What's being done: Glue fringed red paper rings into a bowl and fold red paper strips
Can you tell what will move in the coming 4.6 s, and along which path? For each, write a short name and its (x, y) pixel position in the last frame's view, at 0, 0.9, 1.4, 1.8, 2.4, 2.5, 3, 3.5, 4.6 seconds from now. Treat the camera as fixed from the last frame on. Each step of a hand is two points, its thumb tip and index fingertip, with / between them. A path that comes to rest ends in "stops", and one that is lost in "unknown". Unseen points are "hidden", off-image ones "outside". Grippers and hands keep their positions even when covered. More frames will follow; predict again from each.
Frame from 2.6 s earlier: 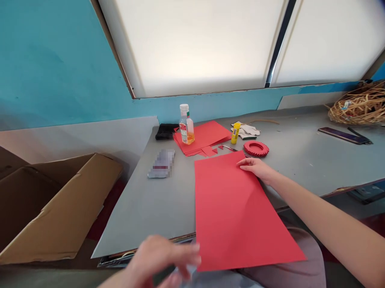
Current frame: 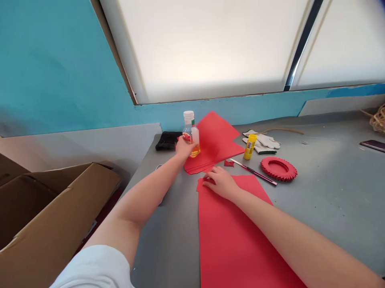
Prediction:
large red paper sheet: (241, 236) (243, 227) (243, 227) (243, 227) (243, 236) (244, 238) (240, 236) (241, 239) (232, 230)
yellow glue stick: (250, 146) (229, 145) (219, 144) (227, 143) stops
red paper strip: (202, 186) (208, 184) (208, 184) (208, 184) (209, 182) (209, 181) (188, 181) (192, 182) hidden
left hand: (198, 143)/(187, 136) (201, 144)/(191, 139) (201, 145)/(191, 138) (197, 145)/(181, 133) (211, 198)/(210, 184) (209, 197)/(208, 184) (197, 191)/(189, 188) (195, 189)/(198, 171) (194, 188)/(196, 159)

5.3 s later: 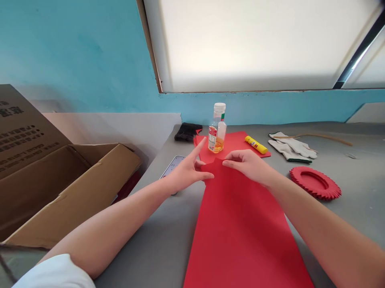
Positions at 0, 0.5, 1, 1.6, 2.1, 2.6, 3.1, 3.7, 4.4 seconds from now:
large red paper sheet: (241, 224) (230, 213) (225, 216) (224, 215) (223, 214) (224, 215) (222, 216) (226, 217) (226, 217)
left hand: (214, 175)/(203, 141) (216, 166)/(203, 137) (216, 164)/(208, 144) (219, 167)/(213, 149) (216, 163)/(220, 160) (218, 165)/(217, 162) (218, 168)/(215, 155) (221, 169)/(220, 162) (220, 170)/(218, 162)
right hand: (223, 162)/(225, 168) (220, 159)/(236, 166) (230, 164)/(222, 154) (230, 150)/(242, 165) (230, 155)/(232, 165) stops

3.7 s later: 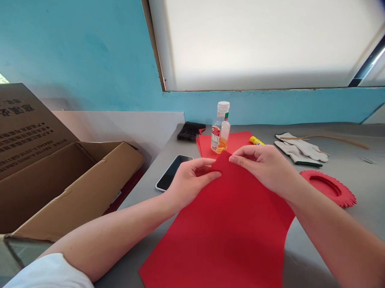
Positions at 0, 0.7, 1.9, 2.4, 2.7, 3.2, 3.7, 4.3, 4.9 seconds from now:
large red paper sheet: (227, 222) (227, 222) (234, 221) (246, 225) (243, 226) (247, 240) (244, 239) (242, 236) (240, 231)
red paper strip: hidden hidden hidden (219, 167) (221, 163) (271, 172) stops
small red paper rectangle: hidden hidden hidden hidden hidden (233, 172) (230, 172) (217, 168) (223, 171)
left hand: (222, 173)/(221, 165) (221, 173)/(220, 164) (217, 168)/(217, 163) (220, 174)/(223, 164) (221, 176)/(223, 166) (218, 190)/(221, 190) (219, 185)/(220, 180) (214, 172)/(218, 170) (221, 176)/(217, 170)
right hand: (232, 157)/(233, 167) (231, 157)/(233, 167) (240, 160)/(238, 163) (234, 163)/(231, 167) (234, 160)/(227, 159) (264, 153)/(260, 150) (238, 176)/(236, 178) (233, 167)/(220, 166) (227, 174)/(223, 163)

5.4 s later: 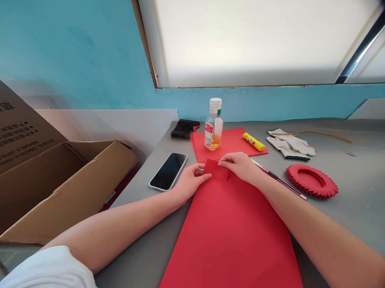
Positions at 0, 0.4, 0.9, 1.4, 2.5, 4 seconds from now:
large red paper sheet: (232, 224) (231, 224) (231, 224) (231, 224) (231, 225) (234, 242)
small red paper rectangle: (217, 170) (216, 170) (216, 170) (216, 170) (216, 170) (239, 169)
left hand: (214, 173)/(212, 169) (213, 173)/(211, 171) (214, 174)/(212, 172) (214, 173)/(212, 171) (214, 174)/(212, 169) (211, 198)/(225, 197)
right hand: (220, 162)/(220, 167) (219, 162)/(220, 168) (220, 163)/(220, 168) (219, 163)/(220, 168) (220, 162)/(220, 167) (241, 167)/(242, 165)

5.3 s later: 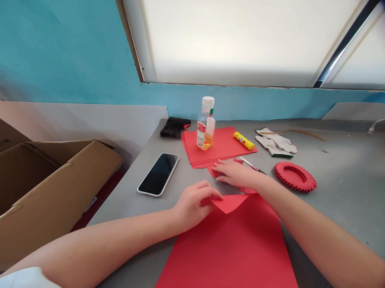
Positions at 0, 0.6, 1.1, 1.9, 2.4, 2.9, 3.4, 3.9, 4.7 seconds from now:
large red paper sheet: (229, 240) (229, 255) (236, 259) (232, 255) (221, 224) (235, 236) (234, 242) (237, 235) (237, 235)
red paper strip: (252, 185) (252, 185) (242, 181) (233, 172) (224, 171) (212, 169) (227, 187) (232, 182) (231, 183)
left hand: (207, 201)/(221, 201) (215, 214)/(228, 217) (218, 218)/(234, 228) (218, 214)/(232, 221) (205, 178)/(206, 174) (208, 178)/(204, 169) (200, 207)/(210, 191) (208, 217)/(207, 191) (198, 231)/(207, 192)
right hand: (217, 180)/(213, 174) (255, 180)/(243, 176) (247, 186)/(238, 177) (240, 180)/(233, 173) (254, 164)/(245, 163) (226, 169)/(224, 168) (226, 185)/(224, 190) (219, 191)/(213, 183) (221, 191)/(214, 184)

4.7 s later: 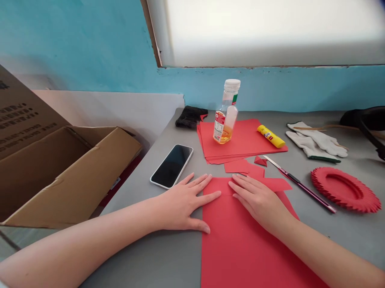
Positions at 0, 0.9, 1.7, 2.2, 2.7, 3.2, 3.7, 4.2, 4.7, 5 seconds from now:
red paper strip: (253, 186) (252, 187) (252, 187) (254, 187) (262, 186) (266, 187) (257, 175) (268, 190) hidden hidden
left hand: (210, 235)/(221, 192) (204, 222)/(217, 191) (205, 226)/(215, 192) (200, 222)/(211, 191) (227, 214)/(221, 179) (238, 221)/(232, 181) (239, 225)/(233, 183) (239, 225)/(233, 183) (238, 222)/(234, 183) unknown
right hand: (238, 193)/(230, 184) (238, 194)/(229, 186) (238, 194)/(230, 186) (238, 194)/(230, 186) (237, 194)/(229, 186) (244, 193)/(234, 184) (283, 193)/(267, 180) (288, 191)/(279, 172) (230, 198)/(230, 178) (259, 197)/(260, 178)

